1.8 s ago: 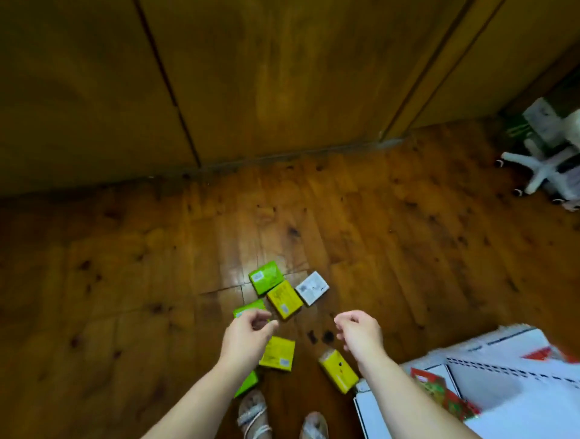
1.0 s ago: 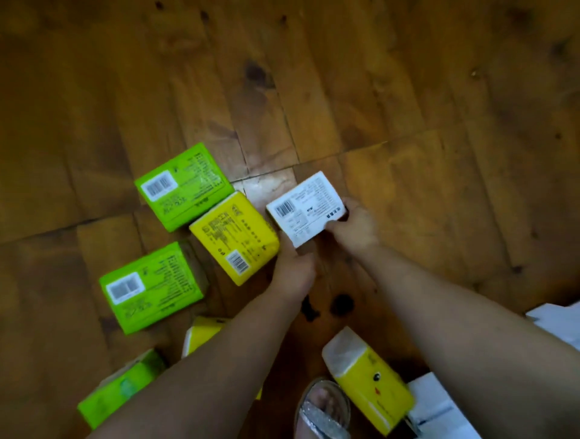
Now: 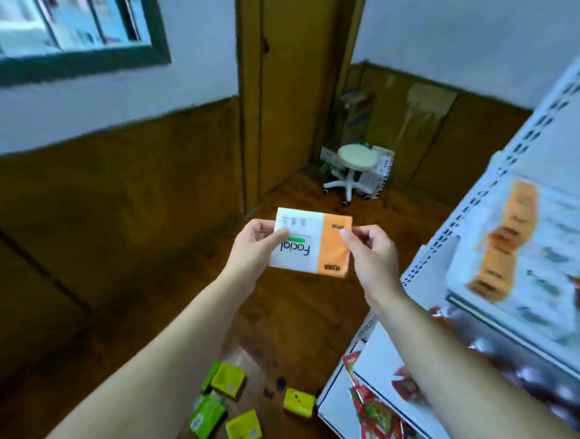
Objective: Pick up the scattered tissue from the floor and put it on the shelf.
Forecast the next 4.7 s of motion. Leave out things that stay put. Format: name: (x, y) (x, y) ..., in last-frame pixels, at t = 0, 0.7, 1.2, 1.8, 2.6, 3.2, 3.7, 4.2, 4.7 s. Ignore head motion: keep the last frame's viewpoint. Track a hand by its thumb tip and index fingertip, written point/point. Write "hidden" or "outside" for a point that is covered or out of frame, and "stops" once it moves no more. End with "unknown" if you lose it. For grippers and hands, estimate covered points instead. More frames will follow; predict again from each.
white and orange tissue pack: (311, 242) (543, 271) (522, 268) (510, 258) stops
yellow tissue pack: (299, 402) (299, 402) (299, 402) (299, 402) (299, 402) (299, 402) (288, 407) (282, 390) (313, 314)
left hand: (288, 225)/(282, 231) (538, 259)/(522, 249) (515, 285)/(511, 253) (505, 293)/(463, 232) (226, 393)/(222, 385) (275, 398)/(275, 399) (275, 392)/(271, 400) (272, 388)/(267, 391) (300, 317)/(293, 311)
right hand: (346, 225)/(347, 229) outside outside outside (279, 369)/(275, 369) (308, 395)/(311, 392) (299, 401)/(296, 401) (293, 392)/(291, 382) (325, 312)/(333, 311)

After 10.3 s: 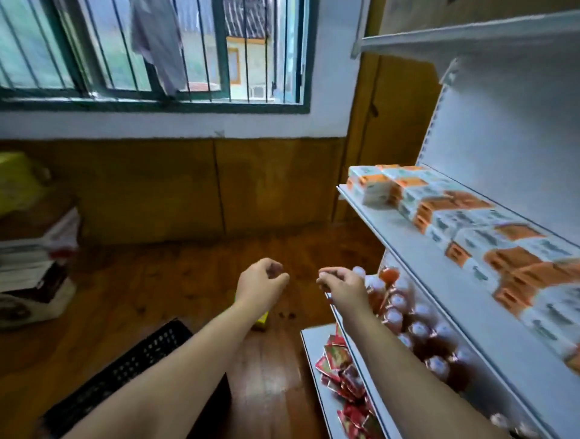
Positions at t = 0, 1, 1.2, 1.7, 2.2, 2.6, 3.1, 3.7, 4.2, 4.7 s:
yellow tissue pack: (261, 320) (261, 320) (261, 320) (261, 311) (264, 241) (282, 187) (338, 175) outside hidden hidden
left hand: (287, 272)/(283, 267) (242, 275)/(241, 276) (250, 299)/(247, 300) (255, 302)/(253, 306) (258, 230)/(257, 237) (276, 180)/(274, 184) (338, 172)/(334, 166) outside unknown
right hand: (320, 277)/(317, 275) (266, 281)/(266, 280) (270, 304)/(270, 304) (270, 300)/(269, 308) (274, 239)/(275, 238) (296, 189)/(303, 185) (357, 177)/(367, 178) outside unknown

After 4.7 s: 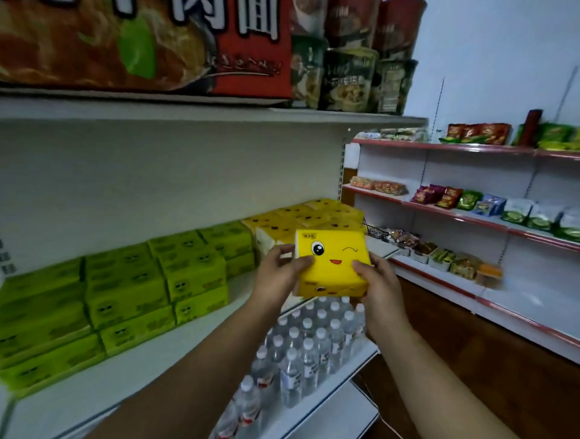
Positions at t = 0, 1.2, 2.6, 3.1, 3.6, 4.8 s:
yellow tissue pack: (332, 262) (384, 231) (385, 260) stops
left hand: (310, 256)/(300, 246) (385, 254)/(372, 245) (220, 434)/(190, 412) unknown
right hand: (352, 261)/(357, 252) (384, 231)/(381, 236) (228, 411)/(227, 423) unknown

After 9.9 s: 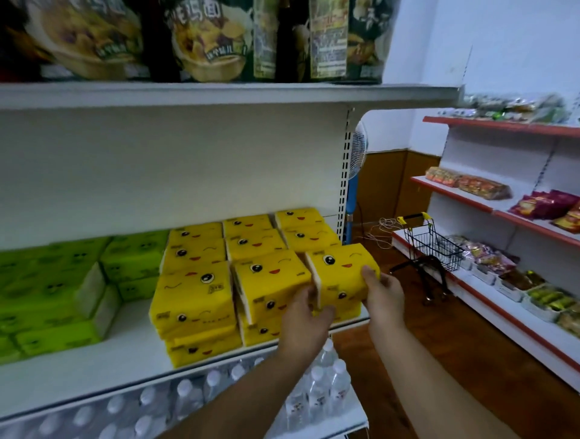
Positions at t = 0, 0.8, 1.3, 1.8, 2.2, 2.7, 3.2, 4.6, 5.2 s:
yellow tissue pack: (343, 273) (329, 273) (329, 273) hidden hidden hidden hidden hidden hidden
left hand: (334, 303)/(330, 283) (312, 304)/(306, 289) outside unknown
right hand: (366, 265)/(370, 271) (342, 263)/(364, 255) (7, 352)/(28, 339) unknown

